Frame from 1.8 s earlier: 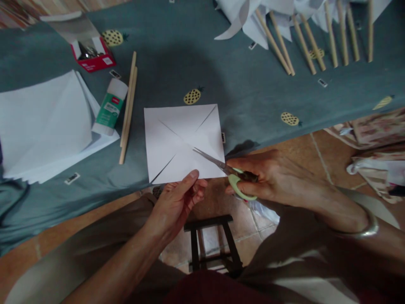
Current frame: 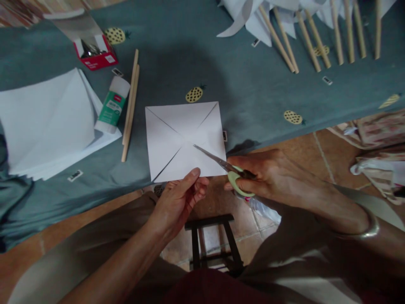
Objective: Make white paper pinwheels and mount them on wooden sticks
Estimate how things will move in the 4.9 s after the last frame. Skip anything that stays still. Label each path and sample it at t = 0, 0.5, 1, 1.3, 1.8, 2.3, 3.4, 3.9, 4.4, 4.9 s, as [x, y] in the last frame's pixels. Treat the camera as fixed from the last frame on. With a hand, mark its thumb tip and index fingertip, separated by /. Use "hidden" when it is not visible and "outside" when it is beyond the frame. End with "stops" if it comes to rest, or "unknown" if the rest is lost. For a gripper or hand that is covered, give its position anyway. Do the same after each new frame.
white paper square with diagonal cuts: [186, 140] [186, 140] [186, 140] [185, 140] [184, 137] [186, 137] [187, 137] [184, 136] [186, 118] [189, 121]
green-handled scissors: [230, 169] [230, 170] [244, 150] [263, 112] [249, 98] [227, 108] [231, 103] [229, 106] [260, 81] [266, 87]
left hand: [204, 171]/[205, 181] [204, 172]/[204, 181] [201, 168]/[204, 182] [199, 167]/[200, 178] [195, 164]/[198, 177] [196, 166]/[211, 184] [195, 171]/[199, 153] [178, 169]/[184, 149] [183, 145]/[191, 137] [200, 160]/[201, 143]
right hand: [229, 183]/[233, 177] [228, 184]/[231, 180] [243, 165]/[241, 158] [265, 125]/[264, 104] [257, 111]/[260, 92] [236, 105]/[231, 107] [207, 144]/[206, 150] [236, 117]/[228, 100] [267, 87]/[265, 79] [213, 136]/[200, 115]

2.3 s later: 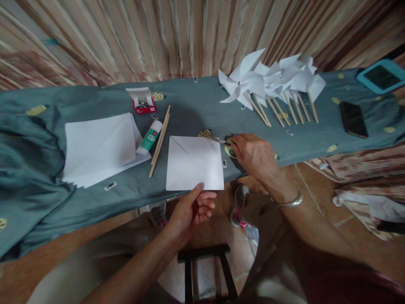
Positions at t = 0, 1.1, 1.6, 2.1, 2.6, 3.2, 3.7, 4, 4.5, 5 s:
white paper square with diagonal cuts: [195, 162] [195, 162] [193, 161] [196, 148] [197, 150] [198, 152] [202, 154] stops
green-handled scissors: [228, 145] [231, 144] [229, 144] [248, 130] [253, 133] stops
green and white glue stick: [149, 139] [149, 139] [149, 139] [149, 139] [149, 139] [149, 139] [141, 138] [146, 123] [210, 123] [232, 136]
left hand: [206, 184]/[216, 199] [203, 188]/[207, 174] [190, 186]/[197, 171] [197, 168]/[202, 163] [208, 180]/[209, 167] [177, 162]/[184, 151] [109, 144]/[110, 127] [120, 134]/[114, 115] [194, 141]/[189, 135] [202, 138]/[203, 136]
right hand: [234, 144]/[230, 144] [214, 168]/[213, 173] [233, 151]/[228, 140] [253, 134]/[251, 129] [218, 163]/[209, 149] [197, 148]/[186, 139] [140, 139]/[143, 144] [129, 133]/[135, 129] [215, 119]/[210, 116] [237, 131]/[235, 125]

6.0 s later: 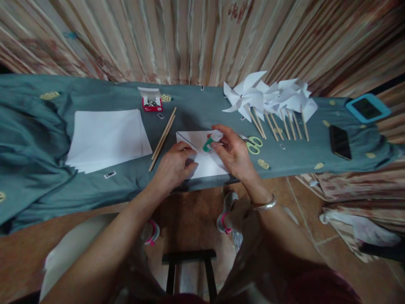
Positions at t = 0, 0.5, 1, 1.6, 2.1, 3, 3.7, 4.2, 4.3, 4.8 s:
right hand: [212, 145]/[211, 129] [205, 153]/[205, 147] [205, 155]/[208, 151] stops

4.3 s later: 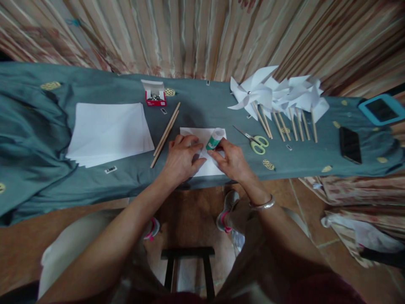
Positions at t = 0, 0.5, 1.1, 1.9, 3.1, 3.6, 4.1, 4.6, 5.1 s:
green and white glue stick: [215, 140] [215, 140] [233, 131] [209, 143] [212, 132] [199, 136] [200, 132] [160, 128] [151, 138]
left hand: [204, 159]/[203, 148] [204, 159]/[203, 148] [198, 150]/[199, 137] [200, 161]/[202, 152] [191, 141]/[196, 130] [188, 144]/[193, 128] [187, 132]/[184, 124] [161, 115]/[158, 118] [161, 127]/[154, 131]
right hand: [209, 151]/[211, 149] [208, 151]/[210, 148] [223, 139]/[223, 135] [205, 152]/[206, 147] [210, 134]/[211, 132] [206, 132]/[200, 134] [208, 133]/[204, 134] [210, 146]/[205, 140] [206, 177]/[205, 163]

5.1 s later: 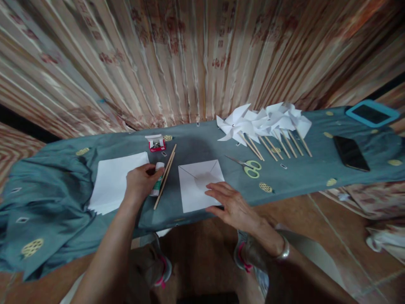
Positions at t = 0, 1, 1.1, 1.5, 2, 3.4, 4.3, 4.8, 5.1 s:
left hand: [164, 169]/[159, 172] [200, 207]/[204, 199] [200, 207]/[204, 200] [196, 208]/[202, 204] [197, 216]/[203, 209] [199, 211]/[210, 199] stops
right hand: [206, 210]/[204, 196] [215, 208]/[211, 193] [217, 208]/[213, 192] [225, 198]/[218, 195] [219, 203]/[212, 202] [212, 207]/[204, 200] stops

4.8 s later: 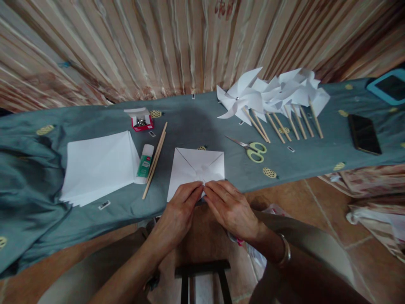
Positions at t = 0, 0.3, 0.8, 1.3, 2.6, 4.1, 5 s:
white paper square with diagonal cuts: [197, 173] [197, 173] [198, 172] [197, 172] [198, 173] [205, 181] [203, 176]
left hand: [196, 200]/[208, 188] [195, 200]/[207, 188] [195, 198]/[205, 188] [196, 195]/[204, 188] [196, 193]/[206, 183] [177, 179]/[188, 180] [208, 202]/[212, 197]
right hand: [208, 199]/[200, 190] [207, 198]/[201, 190] [207, 198]/[201, 190] [207, 198]/[202, 189] [208, 196]/[201, 189] [230, 176]/[226, 168] [229, 198]/[216, 177]

